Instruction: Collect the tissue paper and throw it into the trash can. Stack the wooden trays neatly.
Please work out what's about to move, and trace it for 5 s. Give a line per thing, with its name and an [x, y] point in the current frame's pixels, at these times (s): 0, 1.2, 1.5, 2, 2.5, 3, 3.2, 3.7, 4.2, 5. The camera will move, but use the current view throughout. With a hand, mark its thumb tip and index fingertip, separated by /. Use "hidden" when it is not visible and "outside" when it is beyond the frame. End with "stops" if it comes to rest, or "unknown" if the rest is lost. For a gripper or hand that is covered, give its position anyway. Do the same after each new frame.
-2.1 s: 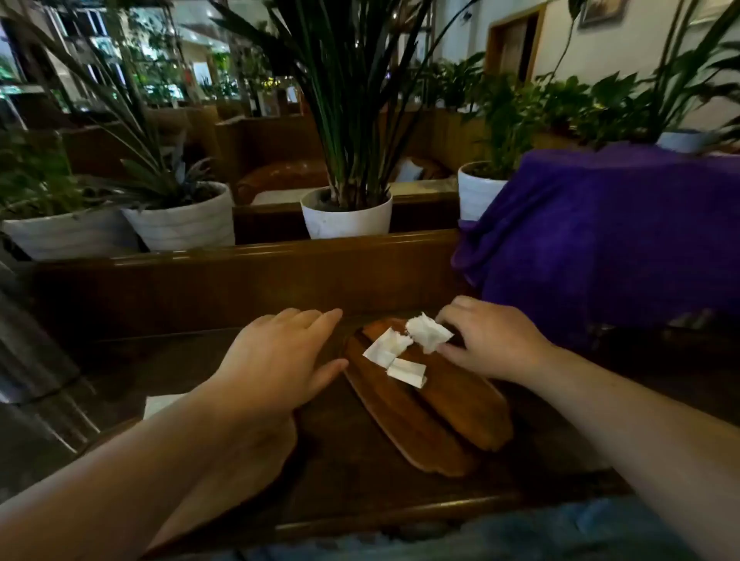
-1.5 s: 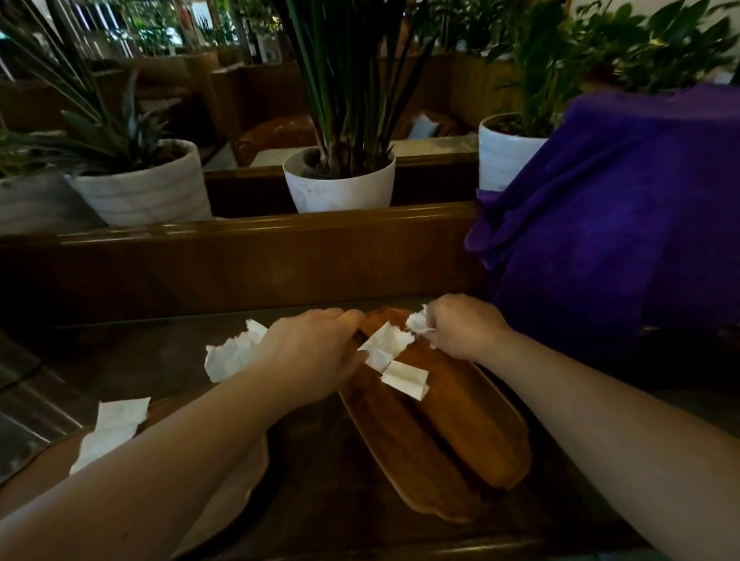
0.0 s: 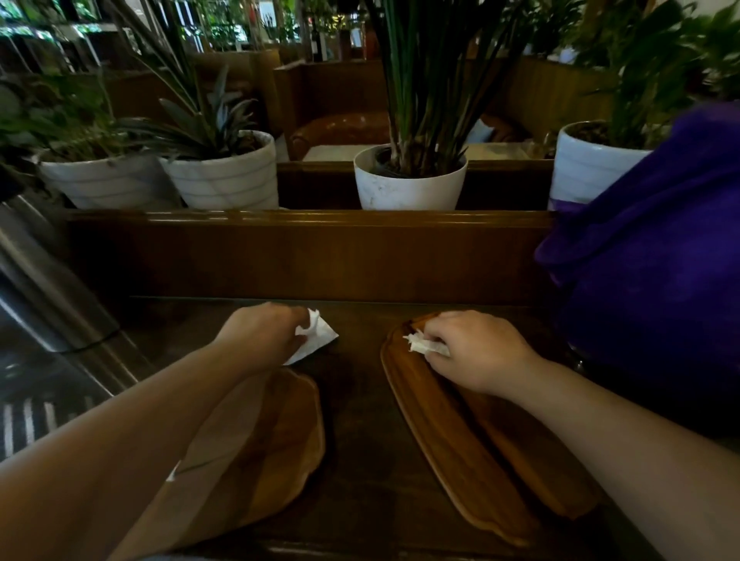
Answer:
bunch of small white tissue scraps: [427, 345] [264, 346] [238, 362] [269, 410] outside outside outside outside hidden hidden
torn white tissue piece: [312, 337] [182, 380] [175, 413] [188, 434] outside outside outside outside outside hidden
long white tissue strip: [170, 412] [170, 412] [152, 446] [184, 438] outside outside outside outside outside hidden
left hand: [307, 332]/[311, 315] [169, 391]/[184, 375] [162, 468]/[187, 413] [192, 447]/[211, 429] outside outside outside outside outside outside
right hand: [417, 348]/[419, 348] [257, 351]/[262, 352] [231, 367]/[239, 369] [266, 423]/[272, 421] outside outside outside outside outside outside

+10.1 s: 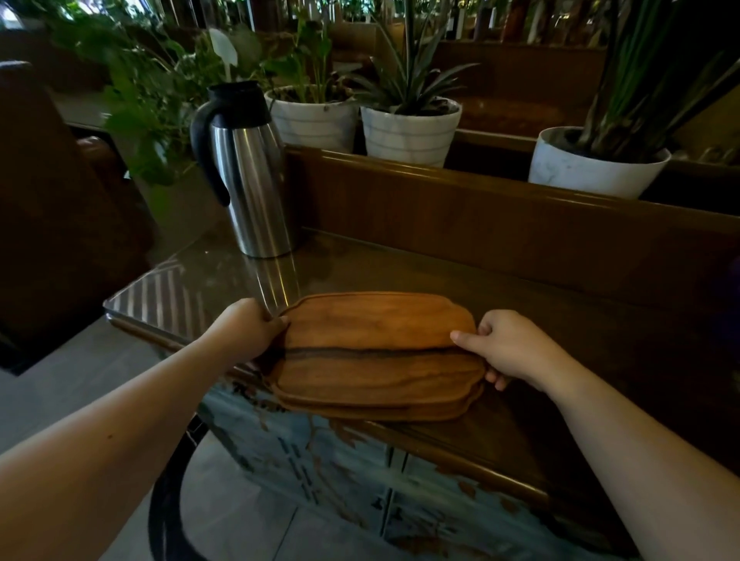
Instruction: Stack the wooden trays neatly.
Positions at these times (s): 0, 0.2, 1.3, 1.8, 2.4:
wooden tray with dark stripe: [372, 349] [372, 352] [401, 331] [547, 338] [587, 331]
plain wooden tray: [376, 411] [376, 411] [389, 388] [534, 390] [583, 374]
left hand: [287, 318]/[269, 335] [290, 316]/[275, 329] [314, 298]/[305, 316] [459, 294]/[453, 303] [514, 305]/[504, 311]
right hand: [450, 333]/[472, 347] [451, 340]/[475, 352] [502, 325]/[504, 344] [677, 365]/[668, 366] [688, 340]/[699, 359]

